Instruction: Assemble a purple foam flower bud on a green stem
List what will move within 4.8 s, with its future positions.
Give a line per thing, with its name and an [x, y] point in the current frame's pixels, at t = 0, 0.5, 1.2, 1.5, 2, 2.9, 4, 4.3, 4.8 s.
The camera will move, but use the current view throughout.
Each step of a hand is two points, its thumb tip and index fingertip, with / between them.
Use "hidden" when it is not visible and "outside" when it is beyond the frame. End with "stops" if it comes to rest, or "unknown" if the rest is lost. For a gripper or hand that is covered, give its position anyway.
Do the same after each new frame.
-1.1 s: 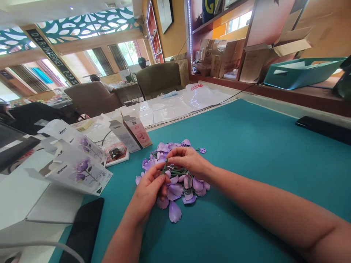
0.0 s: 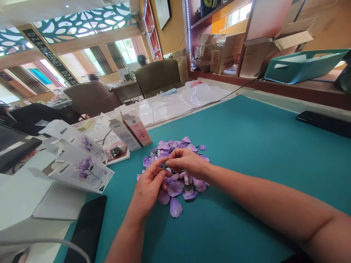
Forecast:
long green flower stem: [158, 190] [158, 190] [150, 187] stops
left hand: [167, 170]/[167, 159] [166, 170]/[166, 160] [161, 167]/[158, 160] [163, 167]/[159, 160] stops
right hand: [165, 166]/[171, 162] [167, 155]/[173, 159] [189, 153]/[184, 157] [191, 158]/[186, 163] [193, 152]/[188, 156] [194, 146]/[190, 149] [191, 148]/[186, 149] [185, 151]/[178, 152] [185, 152]/[178, 155]

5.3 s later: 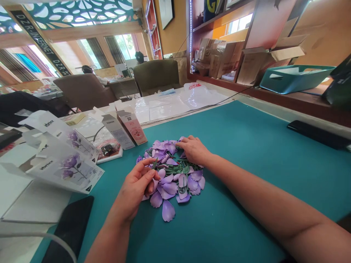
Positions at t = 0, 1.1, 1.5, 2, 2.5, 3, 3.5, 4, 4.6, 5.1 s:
long green flower stem: [143, 191] [142, 191] [142, 191] [142, 190] [146, 191] [150, 188] [149, 182] [149, 182] [142, 192] [141, 192]
left hand: [159, 168]/[157, 161] [158, 168]/[156, 161] [158, 168]/[156, 161] [156, 168]/[155, 161] [158, 169]/[158, 163] [160, 169]/[159, 166] [159, 164]/[160, 163] [155, 164]/[154, 163] [146, 168]/[145, 167] [145, 169]/[144, 168]
right hand: [185, 150]/[176, 146] [185, 163]/[181, 169] [185, 160]/[180, 166] [191, 161]/[186, 168] [196, 154]/[191, 161] [205, 149]/[201, 155] [203, 156]/[197, 163] [202, 143]/[196, 148] [174, 172]/[162, 172] [185, 159]/[180, 167]

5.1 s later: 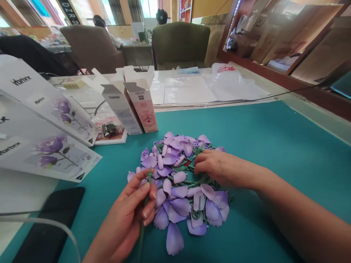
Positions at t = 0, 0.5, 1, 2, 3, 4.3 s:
long green flower stem: [144, 218] [97, 215] [140, 190] [155, 222] [164, 229] [166, 239]
left hand: [154, 183]/[151, 173] [114, 176]/[114, 165] [130, 149]/[128, 138] [168, 183]/[167, 173] [180, 198]/[178, 187] [185, 204]/[186, 197]
right hand: [206, 171]/[197, 178] [199, 178]/[180, 182] [200, 172]/[183, 174] [187, 175]/[187, 180] [185, 177]/[187, 180] [184, 198]/[183, 195]

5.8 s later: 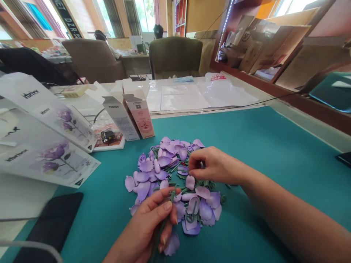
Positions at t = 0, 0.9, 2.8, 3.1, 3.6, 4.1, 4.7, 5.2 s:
long green flower stem: [159, 232] [160, 237] outside outside outside outside outside outside
black smartphone: [53, 226] [53, 226] [53, 226] [53, 239] [49, 243] [71, 256] [73, 255] [66, 254]
left hand: [175, 199]/[177, 192] [178, 205]/[180, 200] unknown
right hand: [195, 172]/[194, 174] [179, 193]/[176, 191] [157, 222]/[164, 201] [158, 230]/[165, 207] [159, 236]/[163, 211] [161, 228]/[167, 205] [159, 231]/[166, 205] [156, 233]/[166, 207]

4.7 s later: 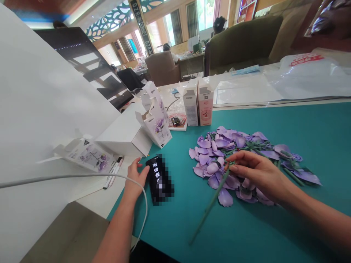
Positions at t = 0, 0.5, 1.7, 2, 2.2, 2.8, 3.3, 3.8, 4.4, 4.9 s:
long green flower stem: [211, 204] [211, 203] [210, 207] [211, 205] [210, 204] [212, 196] [214, 192] [213, 196] stops

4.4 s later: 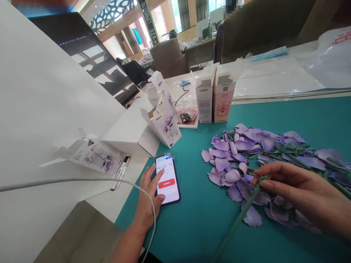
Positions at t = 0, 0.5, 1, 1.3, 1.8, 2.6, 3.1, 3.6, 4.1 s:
long green flower stem: [240, 218] [239, 218] [240, 224] [241, 228] [241, 233] [241, 230] [243, 234] [246, 238] [245, 228]
black smartphone: [167, 179] [167, 180] [167, 179] [165, 179] [163, 179] [156, 176] [153, 180] [125, 157] [128, 137]
left hand: [162, 196]/[163, 171] [175, 200]/[157, 172] [177, 192]/[159, 170] [170, 193]/[156, 172] [165, 195]/[151, 172] [158, 192]/[147, 167] [152, 200]/[145, 172] [129, 173]/[103, 153] [131, 147]/[107, 132]

